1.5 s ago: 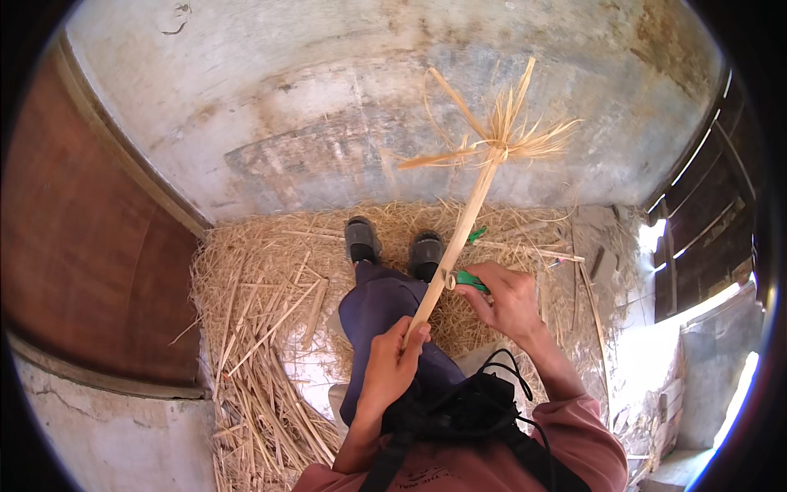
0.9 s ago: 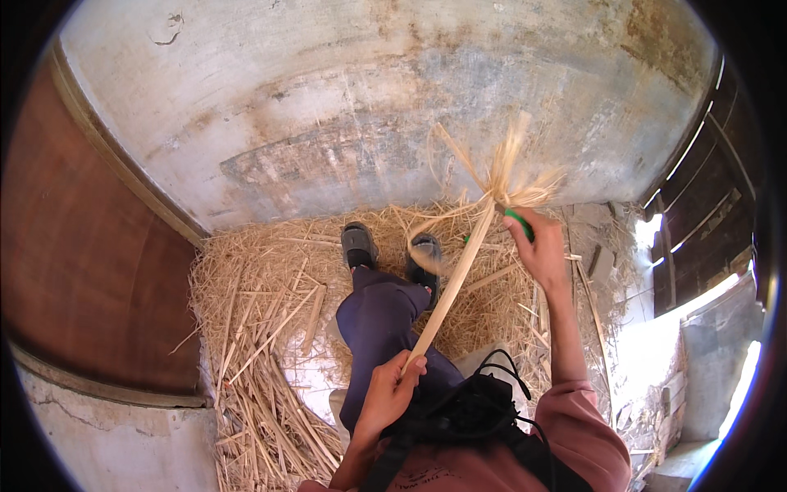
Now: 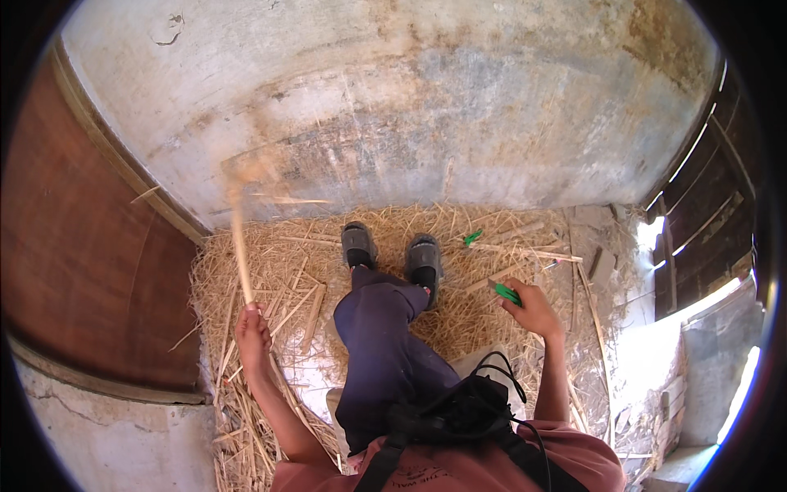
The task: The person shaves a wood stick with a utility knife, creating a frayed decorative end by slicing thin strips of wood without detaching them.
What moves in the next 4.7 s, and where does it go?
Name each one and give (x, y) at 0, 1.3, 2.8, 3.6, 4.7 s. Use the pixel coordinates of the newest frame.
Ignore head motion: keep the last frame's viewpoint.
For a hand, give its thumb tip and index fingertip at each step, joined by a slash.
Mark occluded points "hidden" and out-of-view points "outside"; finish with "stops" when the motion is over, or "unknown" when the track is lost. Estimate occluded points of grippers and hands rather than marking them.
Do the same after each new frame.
wood stick with frayed end: (240, 252) (274, 249) (400, 230) (401, 228) (420, 226)
green utility knife: (505, 292) (491, 286) (479, 288) (447, 278) (437, 299)
left hand: (251, 307)/(264, 309) (280, 315)/(294, 322) (377, 321)/(392, 336) (386, 326)/(394, 338) (397, 331)/(405, 339)
right hand: (501, 302)/(504, 291) (489, 294)/(482, 276) (480, 308)/(467, 279) (464, 301)/(451, 262) (450, 312)/(444, 287)

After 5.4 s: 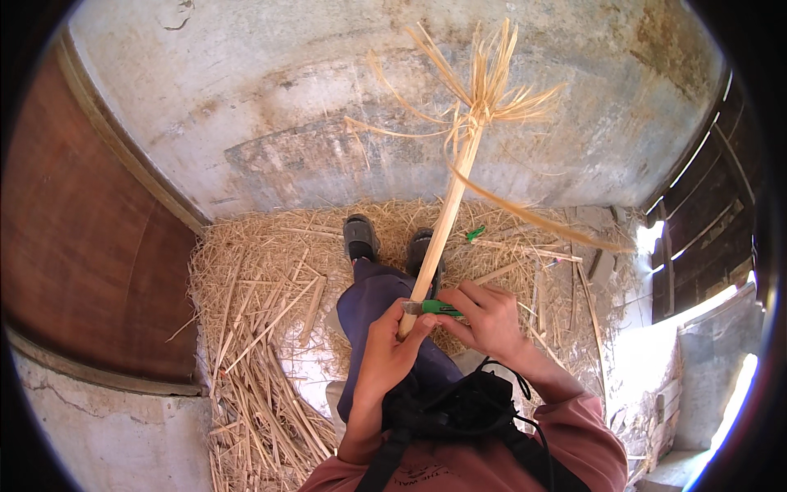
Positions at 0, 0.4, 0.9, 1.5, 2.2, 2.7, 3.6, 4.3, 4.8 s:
wood stick with frayed end: (448, 215) (445, 214) (453, 216) (454, 218) (467, 257) (444, 221) (467, 217) (470, 221) (471, 237)
green utility knife: (437, 307) (440, 297) (452, 286) (453, 282) (531, 209) (519, 246) (448, 302) (455, 298) (496, 247)
left hand: (429, 313)/(429, 315) (420, 304)/(424, 319) (421, 307)/(422, 320) (421, 310)/(419, 324) (421, 351)/(421, 369) (412, 310)/(422, 314) (432, 315)/(430, 303) (431, 316)/(429, 306) (428, 328)/(428, 321)
right hand: (433, 320)/(442, 301) (436, 309)/(449, 291) (446, 299)/(460, 282) (448, 294)/(462, 276) (527, 209)/(533, 208) (515, 253)/(516, 253) (441, 313)/(454, 295) (446, 309)/(458, 291) (482, 255)/(492, 243)

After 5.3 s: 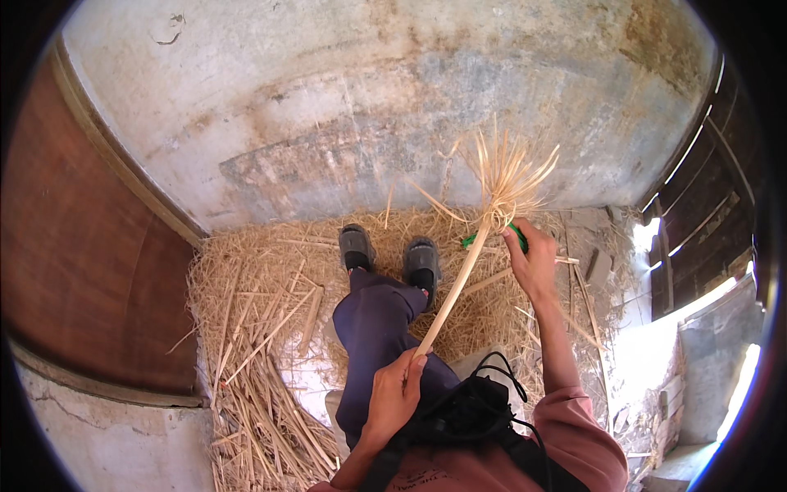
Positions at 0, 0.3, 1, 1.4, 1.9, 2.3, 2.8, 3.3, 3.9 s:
wood stick with frayed end: (460, 280) (457, 266) (448, 240) (447, 245) (447, 249) (448, 281) (454, 282) (446, 282) (342, 266)
green utility knife: (518, 234) (503, 255) (441, 313) (453, 291) (461, 281) (495, 237) (505, 246) (499, 259) (491, 277)
left hand: (422, 357)/(425, 350) (418, 349)/(428, 343) (416, 330)/(421, 324) (414, 334)/(419, 331) (414, 338)/(418, 335) (418, 355)/(420, 355) (414, 361)/(422, 363) (401, 354)/(410, 363) (321, 329)/(330, 331)
right hand: (503, 226)/(506, 223) (490, 257)/(494, 252) (432, 325)/(443, 308) (444, 300)/(455, 288) (452, 287)/(461, 273) (486, 237)/(493, 230) (489, 242)/(494, 243) (497, 267)/(506, 251) (487, 285)/(487, 269)

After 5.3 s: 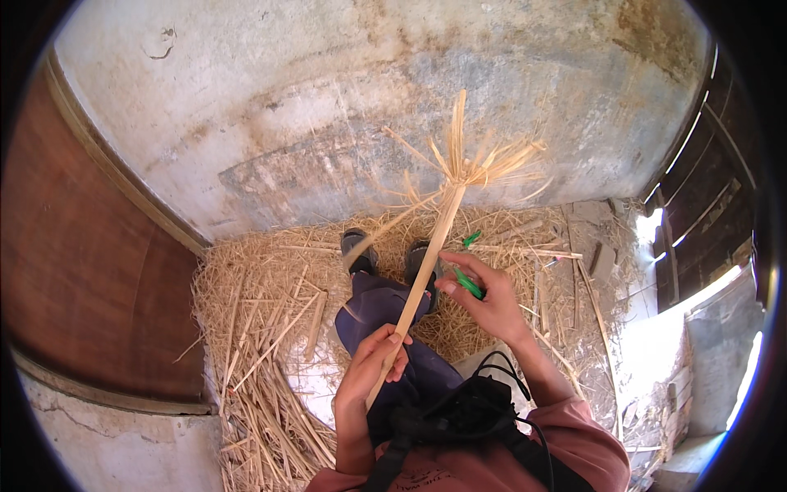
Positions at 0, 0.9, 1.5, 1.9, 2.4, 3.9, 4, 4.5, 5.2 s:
wood stick with frayed end: (430, 258) (439, 241) (451, 233) (454, 229) (451, 226) (446, 245) (446, 256) (451, 265) (430, 237)
green utility knife: (467, 284) (435, 308) (443, 304) (439, 312) (439, 312) (465, 263) (476, 246) (495, 218) (453, 297)
left hand: (395, 332)/(407, 343) (416, 323)/(415, 324) (416, 324)/(417, 313) (421, 324)/(417, 312) (419, 323)/(413, 309) (410, 342)/(407, 331) (409, 348)/(407, 336) (412, 356)/(408, 345) (398, 329)/(408, 320)
right hand: (443, 287)/(445, 257) (428, 321)/(437, 301) (436, 317)/(446, 297) (431, 326)/(441, 304) (431, 325)/(441, 303) (458, 268)/(466, 252) (464, 256)/(471, 240) (485, 219)/(492, 212) (443, 307)/(454, 288)

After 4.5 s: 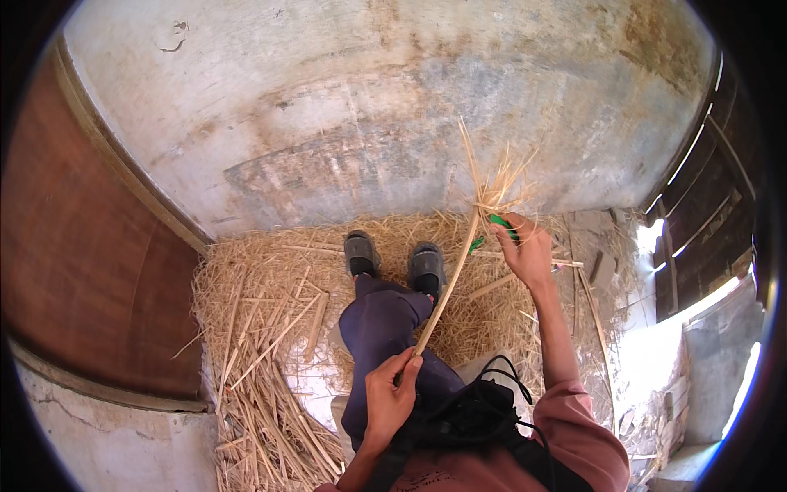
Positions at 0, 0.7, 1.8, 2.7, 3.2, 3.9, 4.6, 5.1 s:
wood stick with frayed end: (457, 269) (438, 241) (454, 228) (454, 258) (455, 263) (446, 269) (445, 288) (404, 270)
green utility knife: (502, 224) (460, 300) (438, 315) (482, 260) (474, 264) (471, 263) (486, 238) (495, 249)
left hand: (417, 358)/(413, 348) (404, 331)/(414, 323) (416, 330)/(415, 320) (413, 344)/(418, 335) (414, 351)/(416, 338) (408, 356)/(412, 346) (408, 367)/(413, 359) (382, 347)/(398, 350)
right hand: (492, 225)/(499, 218) (450, 310)/(461, 292) (433, 329)/(443, 306) (471, 269)/(479, 254) (465, 275)/(473, 259) (461, 273)/(470, 259) (478, 242)/(484, 236) (481, 254)/(496, 241)

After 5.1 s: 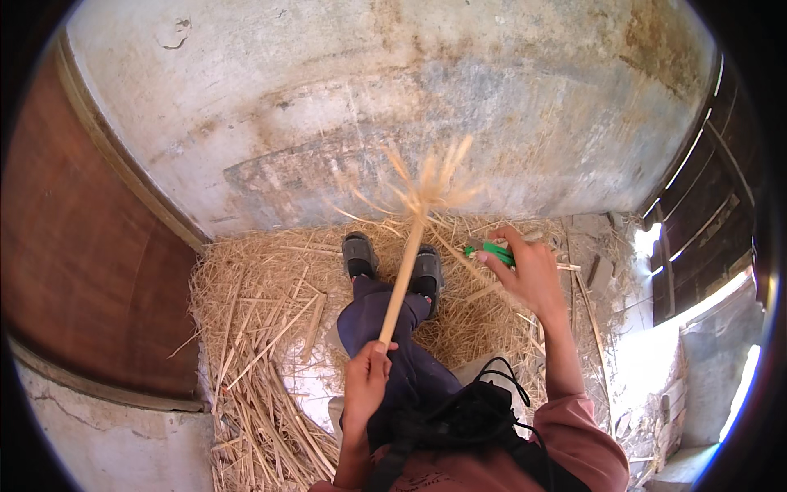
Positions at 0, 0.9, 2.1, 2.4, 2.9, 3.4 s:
wood stick with frayed end: (405, 271) (442, 235) (442, 236) (443, 237) (437, 241) (438, 263)
green utility knife: (496, 251) (431, 319) (438, 310) (440, 308) (436, 309) (471, 269)
left hand: (382, 347)/(397, 350) (426, 330)/(422, 318) (418, 327)/(425, 325) (418, 330)/(425, 329) (413, 336)/(420, 334) (414, 350)/(423, 351)
right hand: (482, 255)/(497, 243) (428, 330)/(435, 311) (433, 321)/(440, 302) (433, 321)/(443, 301) (430, 321)/(438, 302) (459, 274)/(465, 257)

